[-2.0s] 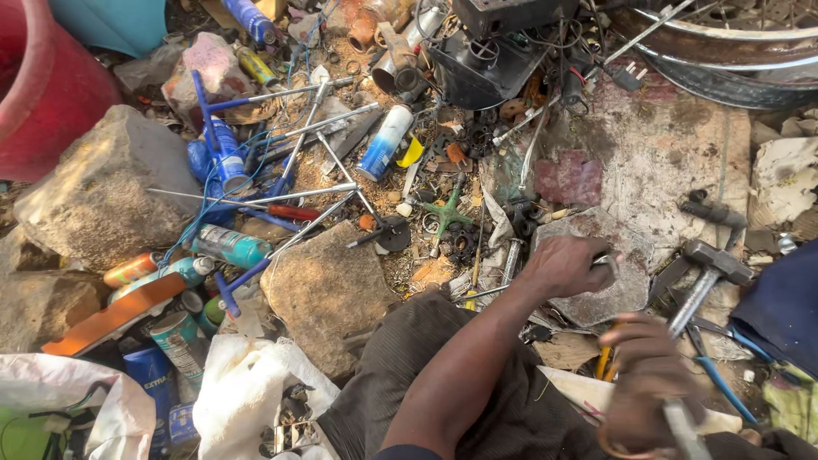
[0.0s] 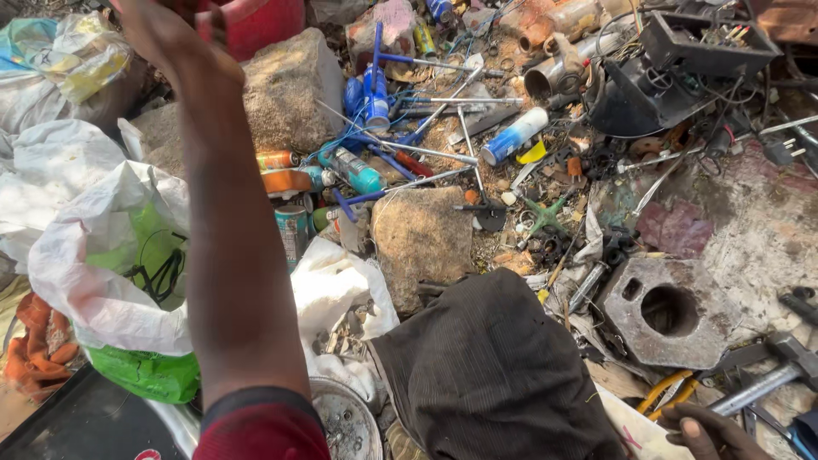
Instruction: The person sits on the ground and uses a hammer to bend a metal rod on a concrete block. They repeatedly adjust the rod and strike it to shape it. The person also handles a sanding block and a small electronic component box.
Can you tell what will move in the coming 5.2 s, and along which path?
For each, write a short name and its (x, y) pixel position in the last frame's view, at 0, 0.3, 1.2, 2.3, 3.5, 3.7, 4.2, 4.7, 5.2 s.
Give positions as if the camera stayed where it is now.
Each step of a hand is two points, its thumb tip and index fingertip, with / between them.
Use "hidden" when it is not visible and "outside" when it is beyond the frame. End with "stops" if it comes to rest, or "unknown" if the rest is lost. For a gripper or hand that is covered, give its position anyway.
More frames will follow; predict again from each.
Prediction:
large maroon sheet piece: (674, 227) (674, 227) (669, 226) (691, 405) (802, 416) (780, 408) (706, 395) (728, 408) (747, 428)
left hand: (154, 5)/outside (539, 214)/(537, 204) (589, 162)/(582, 164) (687, 345)/(701, 373) (815, 427)/(792, 370) (806, 422)/(774, 366) (728, 363)/(703, 364) (734, 342)/(734, 374) (801, 409)/(782, 378)
right hand: (689, 419)/(683, 409) outside/(718, 444) (685, 251)/(700, 224) (700, 417)/(703, 383) (743, 408)/(765, 397) (713, 399)/(738, 364) (659, 412)/(661, 388) (678, 402)/(681, 382) (673, 409)/(687, 387)

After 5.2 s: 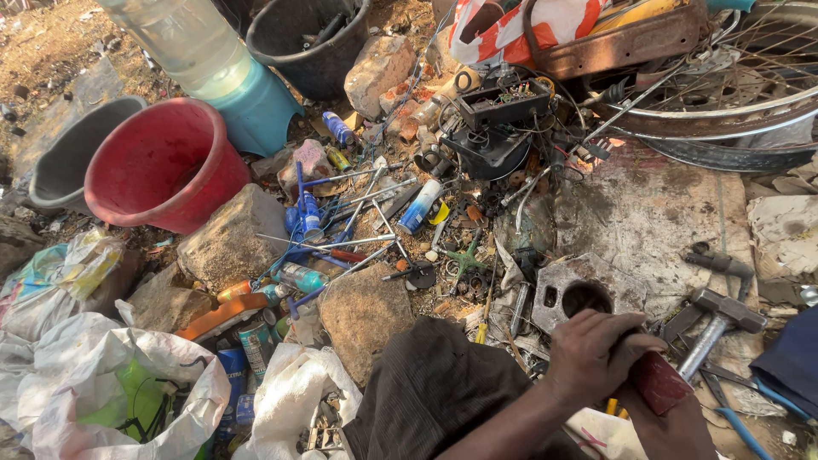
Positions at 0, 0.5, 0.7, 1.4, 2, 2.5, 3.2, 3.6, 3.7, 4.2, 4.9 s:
large maroon sheet piece: (656, 378) (643, 360) (656, 357) (614, 360) (645, 385) (633, 345) (600, 369) (609, 353) (606, 343) (632, 361) (608, 363)
left hand: (648, 339)/(634, 320) (661, 346)/(632, 316) (645, 343)/(615, 311) (610, 351)/(609, 345) (644, 333)/(625, 361) (638, 302)/(628, 325) (615, 327)/(622, 331) (614, 365)/(618, 336) (612, 361)/(611, 336) (636, 348)/(626, 327) (630, 326)/(640, 317)
right hand: (620, 390)/(626, 364) (631, 388)/(631, 370) (637, 377)/(630, 355) (593, 391)/(624, 321) (678, 351)/(644, 376) (636, 354)/(617, 350) (591, 407)/(587, 369) (598, 405)/(602, 382) (601, 394)/(603, 370) (605, 372)/(616, 354) (594, 406)/(597, 366)

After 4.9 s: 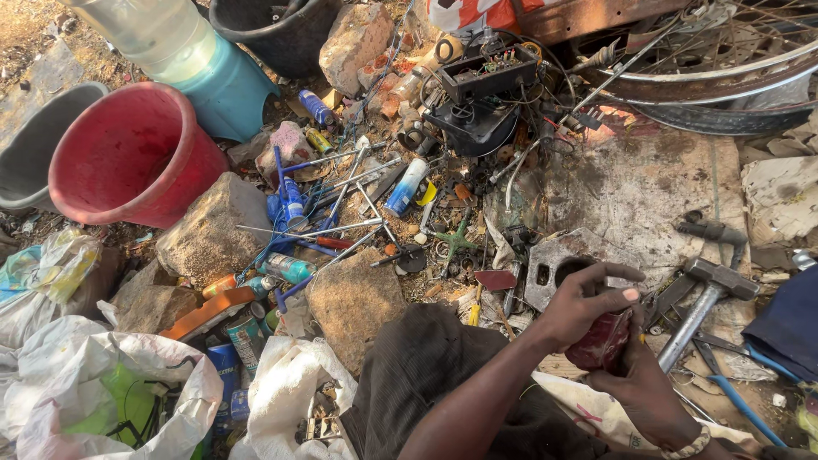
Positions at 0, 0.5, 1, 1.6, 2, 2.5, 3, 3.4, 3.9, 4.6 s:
large maroon sheet piece: (603, 339) (609, 334) (630, 323) (606, 347) (646, 308) (624, 290) (555, 255) (586, 343) (607, 327) hidden
left hand: (625, 302)/(635, 291) (612, 314)/(640, 309) (628, 310)/(618, 290) (589, 290)/(614, 314) (535, 286)/(531, 283) (527, 274)/(525, 264) (547, 244)/(541, 238) (517, 338)/(514, 316) (391, 421)/(395, 433) (442, 389)/(402, 368)
right hand: (590, 381)/(592, 341) (605, 360)/(593, 349) (623, 331)/(628, 316) (631, 343)/(609, 344) (639, 319)/(648, 317) (621, 300)/(628, 280) (492, 325)/(499, 307) (584, 342)/(583, 326) (611, 319)/(613, 304) (350, 82)/(358, 49)

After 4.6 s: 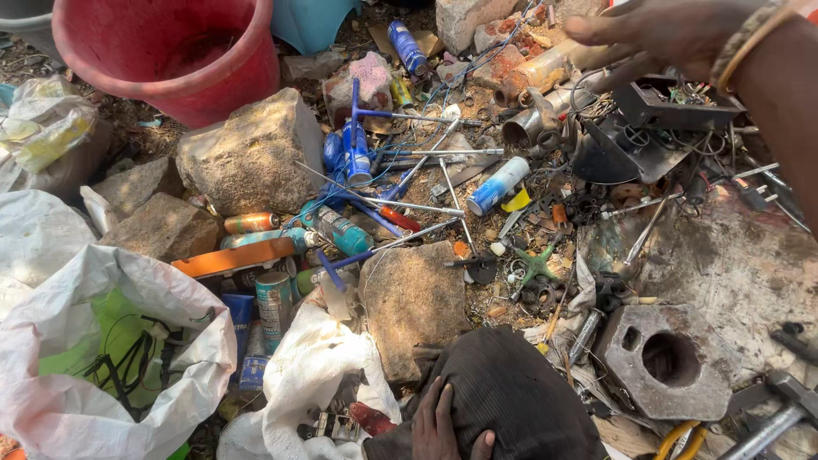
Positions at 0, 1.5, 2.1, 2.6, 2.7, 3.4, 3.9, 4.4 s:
long metal rod with hooked end: (644, 234) (644, 234) (686, 359) outside outside outside outside outside
left hand: (488, 424)/(443, 384) (604, 274)/(593, 269) (660, 305)/(657, 293) outside outside (716, 422)/(689, 406) outside/(741, 454) outside/(733, 457)
right hand: (578, 61)/(585, 18) (657, 335)/(653, 322) outside outside outside outside outside outside

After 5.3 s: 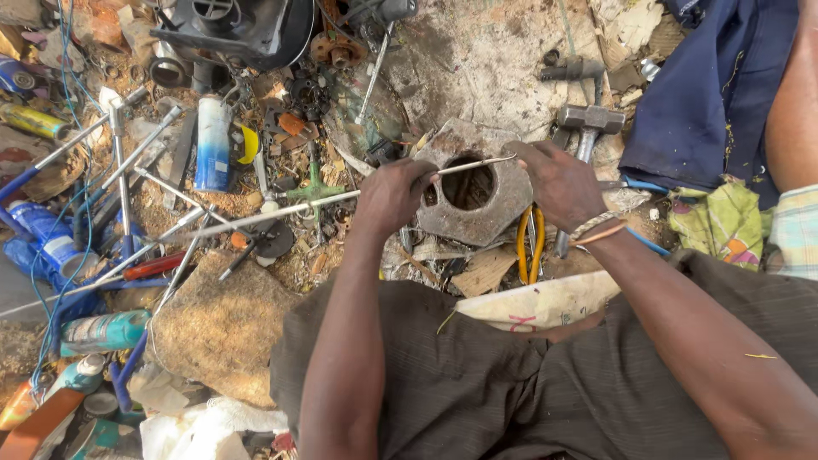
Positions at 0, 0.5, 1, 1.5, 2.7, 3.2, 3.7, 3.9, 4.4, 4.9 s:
steel hammer: (585, 141) (581, 158) (611, 123) (550, 143) (543, 152) (535, 173) (535, 165) (563, 131) (549, 147) (551, 151)
long metal rod with hooked end: (351, 194) (324, 194) (316, 205) (340, 236) (368, 258) (343, 225) (338, 227) (337, 226) (337, 231) (350, 237)
left hand: (427, 175)/(425, 173) (417, 168)/(405, 169) (420, 166)/(407, 170) (427, 180)/(416, 186) (449, 198)/(438, 212) (397, 203)/(387, 217) (403, 192)/(395, 194) (404, 193)/(395, 193) (400, 193)/(394, 192) (409, 198)/(392, 209)
right hand: (533, 167)/(523, 140) (562, 179)/(593, 167) (591, 159)/(601, 133) (543, 181)/(560, 142) (532, 180)/(543, 155) (524, 194)/(538, 167) (526, 185)/(539, 156) (546, 160)/(562, 135) (540, 175)/(552, 144) (539, 178)/(550, 148)

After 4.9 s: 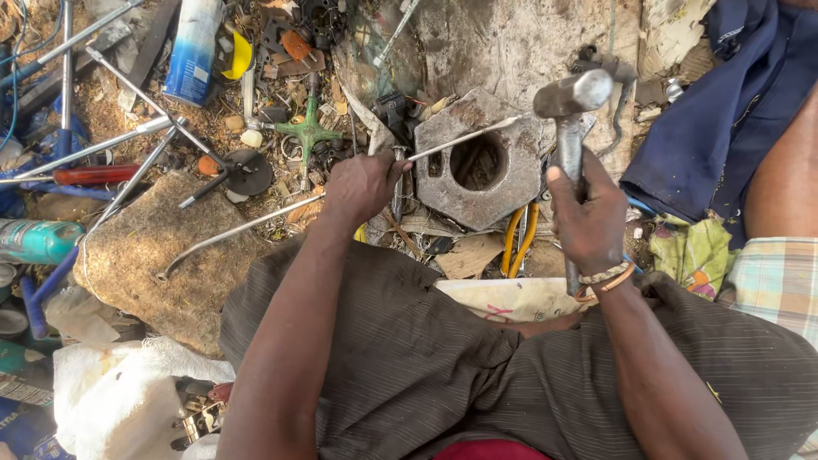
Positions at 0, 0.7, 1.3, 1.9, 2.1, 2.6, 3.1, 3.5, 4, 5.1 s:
steel hammer: (570, 147) (636, 149) (574, 151) (575, 162) (564, 158) (542, 177) (556, 191) stops
long metal rod with hooked end: (339, 190) (324, 188) (335, 191) (361, 179) (361, 179) (361, 179) (361, 179) (361, 179) (361, 179) (337, 177)
small steel spanner: hidden hidden hidden hidden hidden hidden (215, 216) outside hidden hidden
left hand: (407, 163)/(385, 171) (408, 162)/(383, 174) (410, 167)/(391, 171) (341, 82)/(341, 88) outside unknown
right hand: (552, 172)/(568, 144) (576, 166)/(607, 145) (556, 172)/(575, 164) (554, 177)/(570, 166) (548, 186)/(580, 159) (551, 154)/(576, 133) (551, 273)/(503, 273) outside/(787, 459) outside (693, 303)/(703, 287)

